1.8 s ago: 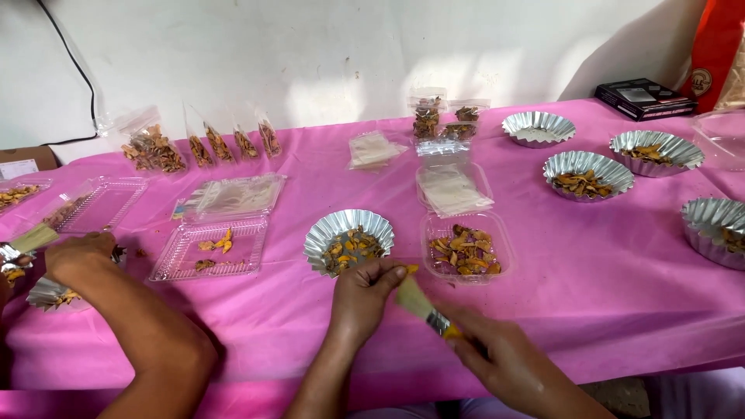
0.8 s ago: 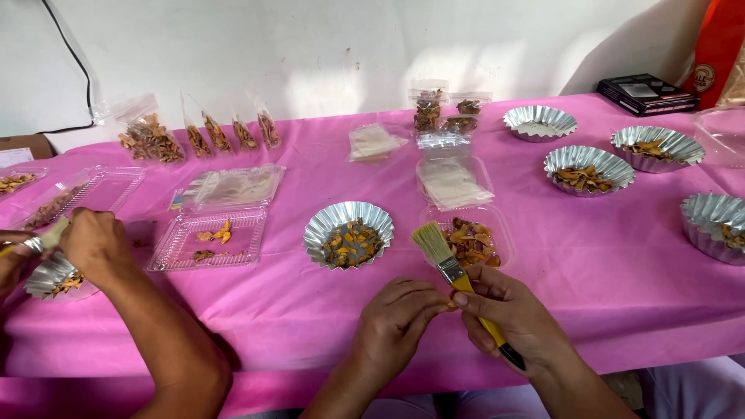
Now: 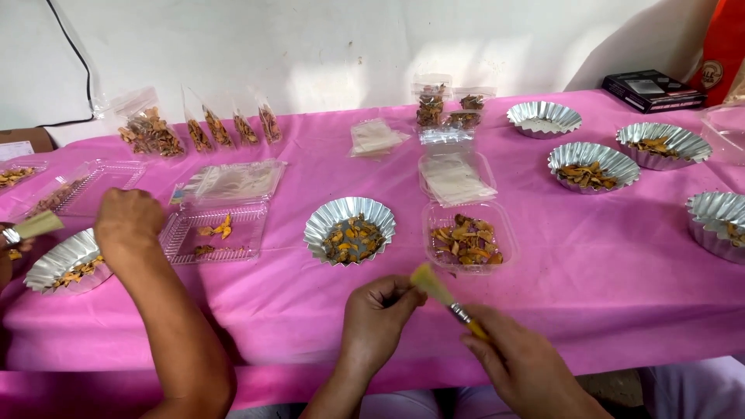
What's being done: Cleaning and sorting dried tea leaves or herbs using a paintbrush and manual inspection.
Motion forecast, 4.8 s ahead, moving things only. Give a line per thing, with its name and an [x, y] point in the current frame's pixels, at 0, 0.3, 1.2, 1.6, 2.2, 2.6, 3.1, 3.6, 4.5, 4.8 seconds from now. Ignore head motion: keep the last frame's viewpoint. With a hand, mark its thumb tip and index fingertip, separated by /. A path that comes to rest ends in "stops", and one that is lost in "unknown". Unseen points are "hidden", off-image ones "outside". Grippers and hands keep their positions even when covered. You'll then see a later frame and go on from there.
yellow-handled paintbrush: [475, 328] [483, 339] [572, 318] [557, 318] [544, 320] [461, 301] [462, 336] [477, 299] [513, 300] [503, 318]
dried orange herb slice: hidden hidden hidden hidden hidden [409, 257] [415, 261] [457, 308] [433, 282] [426, 283]
left hand: [422, 290]/[427, 287] [415, 289]/[422, 284] [465, 219]/[453, 237] [340, 236]/[350, 231] [354, 220]/[358, 218] [408, 256]/[418, 247] [409, 262]/[416, 252] [450, 306]/[465, 298] [427, 289]/[433, 280] [419, 287]/[425, 278]
right hand: [471, 340]/[465, 312] [477, 351]/[469, 321] [563, 325]/[566, 303] [550, 328]/[552, 301] [536, 329]/[535, 304] [460, 315]/[452, 275] [460, 342]/[444, 304] [462, 301]/[460, 296] [499, 307]/[498, 290] [494, 329]/[489, 305]

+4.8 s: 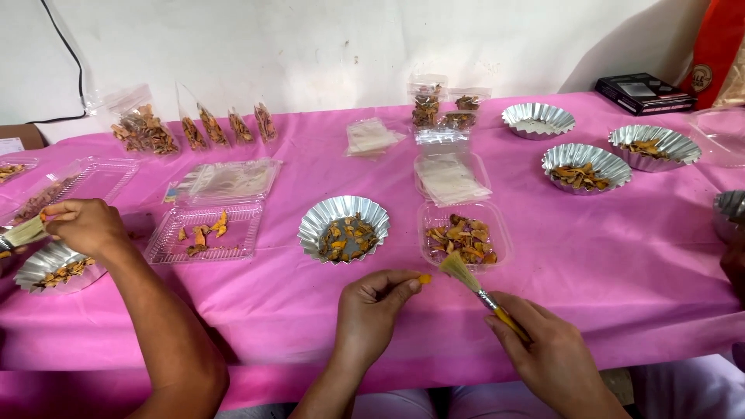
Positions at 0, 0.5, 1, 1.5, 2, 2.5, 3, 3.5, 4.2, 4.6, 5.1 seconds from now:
yellow-handled paintbrush: [499, 313] [542, 309] [574, 319] [588, 338] [584, 321] [530, 308] [507, 301] [496, 334] [546, 339] [530, 341] [531, 343]
dried orange herb slice: [424, 279] [463, 240] hidden hidden hidden hidden hidden hidden hidden hidden hidden
dried orange herb slice: hidden hidden hidden hidden [391, 244] [427, 261] [452, 283] [463, 299] [442, 288] [442, 287] [444, 279]
left hand: [417, 283]/[422, 274] [455, 239]/[462, 241] [348, 230]/[366, 226] [345, 238]/[351, 239] [392, 242]/[392, 225] [418, 264]/[415, 234] [442, 283]/[442, 247] [460, 305]/[465, 289] [439, 295]/[441, 283] [434, 292]/[433, 268] [436, 280]/[436, 256]
right hand: [491, 325]/[486, 301] [530, 318]/[531, 295] [585, 315]/[556, 302] [598, 360]/[573, 322] [546, 309]/[553, 293] [491, 293]/[488, 285] [475, 300]/[466, 279] [483, 316]/[469, 296] [520, 334]/[512, 312] [493, 327]/[481, 331] [495, 328]/[484, 319]

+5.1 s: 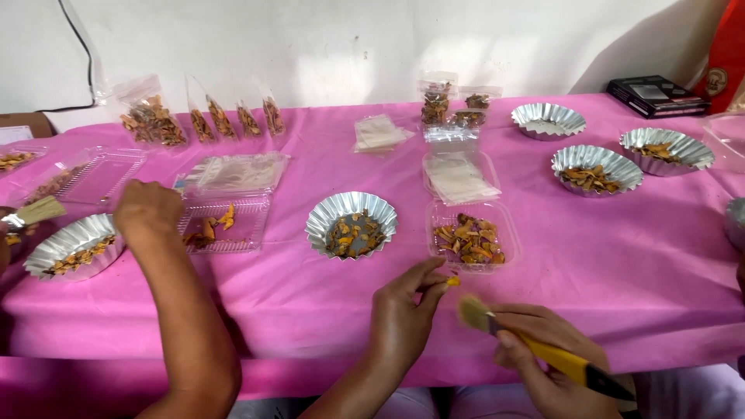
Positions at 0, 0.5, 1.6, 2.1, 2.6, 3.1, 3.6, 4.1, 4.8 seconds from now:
yellow-handled paintbrush: [542, 349] [599, 350] [587, 352] [578, 340] [519, 338] [517, 328] [501, 329] [503, 328] [529, 377]
dried orange herb slice: hidden hidden hidden [439, 280] [449, 280] [449, 285] [472, 314] [463, 317] [453, 302]
left hand: [445, 283]/[445, 259] [420, 225]/[416, 234] [346, 233]/[351, 234] [435, 283]/[442, 275] [444, 287]/[449, 272] [444, 288]/[442, 256] [471, 318]/[473, 290] [462, 322]/[466, 312] [445, 308]/[450, 304]
right hand: [506, 333]/[494, 324] [560, 321]/[546, 313] [550, 324]/[533, 330] [536, 318]/[522, 303] [488, 325]/[476, 315] [486, 322]/[476, 318] [481, 324]/[469, 314] [471, 327]/[465, 317] [505, 368]/[500, 348]

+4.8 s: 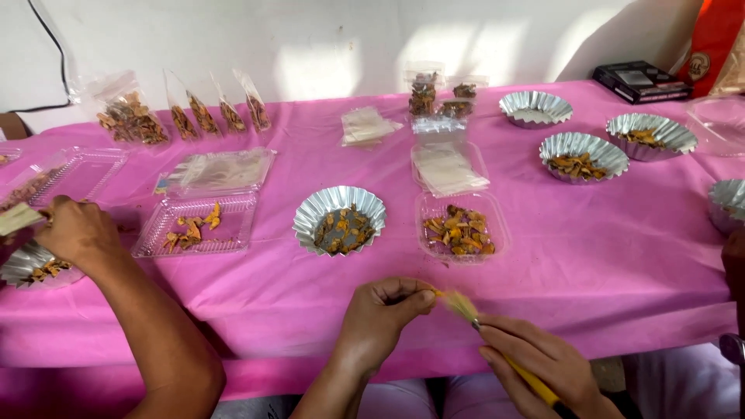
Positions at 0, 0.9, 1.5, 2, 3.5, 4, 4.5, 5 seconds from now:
yellow-handled paintbrush: [514, 362] [574, 343] [556, 347] [554, 350] [544, 320] [508, 323] [491, 349] [527, 325]
left hand: [431, 298]/[436, 294] [421, 217]/[431, 216] [349, 238]/[362, 240] [355, 230]/[361, 233] [432, 286]/[438, 274] [427, 287]/[433, 273] stops
right hand: [491, 354]/[485, 335] [548, 326]/[544, 313] [526, 331]/[519, 319] [521, 332]/[513, 318] [499, 293]/[507, 279] [480, 307]/[479, 302] [456, 330]/[452, 332] [483, 295]/[487, 283]

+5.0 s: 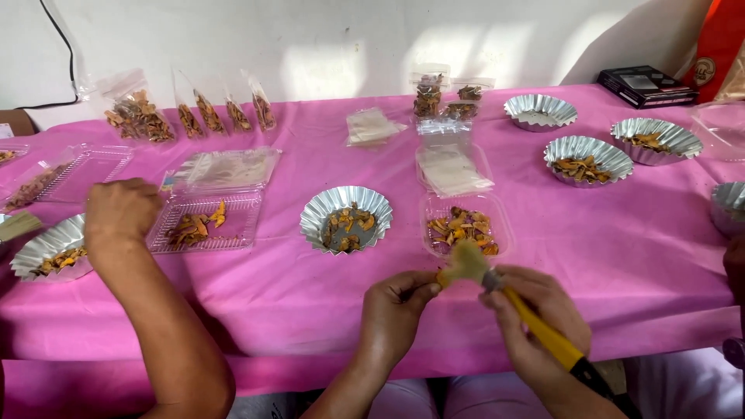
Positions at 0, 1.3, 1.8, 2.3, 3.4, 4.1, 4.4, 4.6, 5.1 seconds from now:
yellow-handled paintbrush: [538, 326] [527, 362] [543, 352] [573, 341] [586, 365] [477, 296] [513, 284] [498, 313] [506, 316]
dried orange herb slice: [442, 278] [442, 291] [443, 289] [460, 215] hidden hidden hidden hidden hidden
dried orange herb slice: hidden hidden hidden hidden hidden [411, 239] [427, 249] [427, 247] [431, 257]
left hand: [435, 287]/[442, 277] [435, 290]/[441, 280] [436, 284]/[442, 279] [449, 218]/[463, 215] [361, 213]/[361, 217] [407, 245]/[406, 219] [421, 253]/[420, 226] [422, 252]/[419, 221] [426, 258]/[420, 226]
right hand: [494, 295]/[498, 284] [499, 355]/[487, 318] [519, 349]/[516, 317] [553, 327]/[543, 304] [554, 341]/[541, 320] [454, 288]/[442, 278] [485, 278]/[472, 260] [475, 307]/[458, 300] [485, 308]/[468, 303]

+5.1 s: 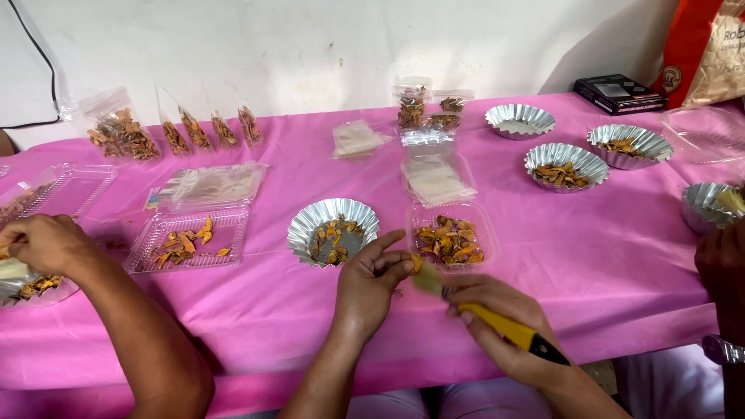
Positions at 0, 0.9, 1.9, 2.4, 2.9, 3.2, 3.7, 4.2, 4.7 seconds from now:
yellow-handled paintbrush: [487, 315] [472, 312] [500, 322] [493, 342] [516, 358] [521, 358] [510, 359] stops
dried orange herb slice: [416, 262] [445, 287] [434, 286] [426, 282] [446, 224] hidden hidden hidden hidden
left hand: [410, 263]/[404, 232] [440, 294]/[445, 277] [430, 293]/[431, 273] [428, 284]/[424, 259] [438, 226]/[443, 220] [354, 234]/[370, 227] [327, 254]/[338, 257] [330, 252]/[338, 249] [329, 244]/[336, 243]
right hand: [466, 309]/[450, 304] [455, 310]/[449, 290] [482, 312]/[480, 290] [481, 339]/[454, 321] [505, 353]/[478, 335] [510, 351]/[480, 338] [499, 351]/[470, 340] [494, 352]/[464, 342] [491, 356]/[466, 341]

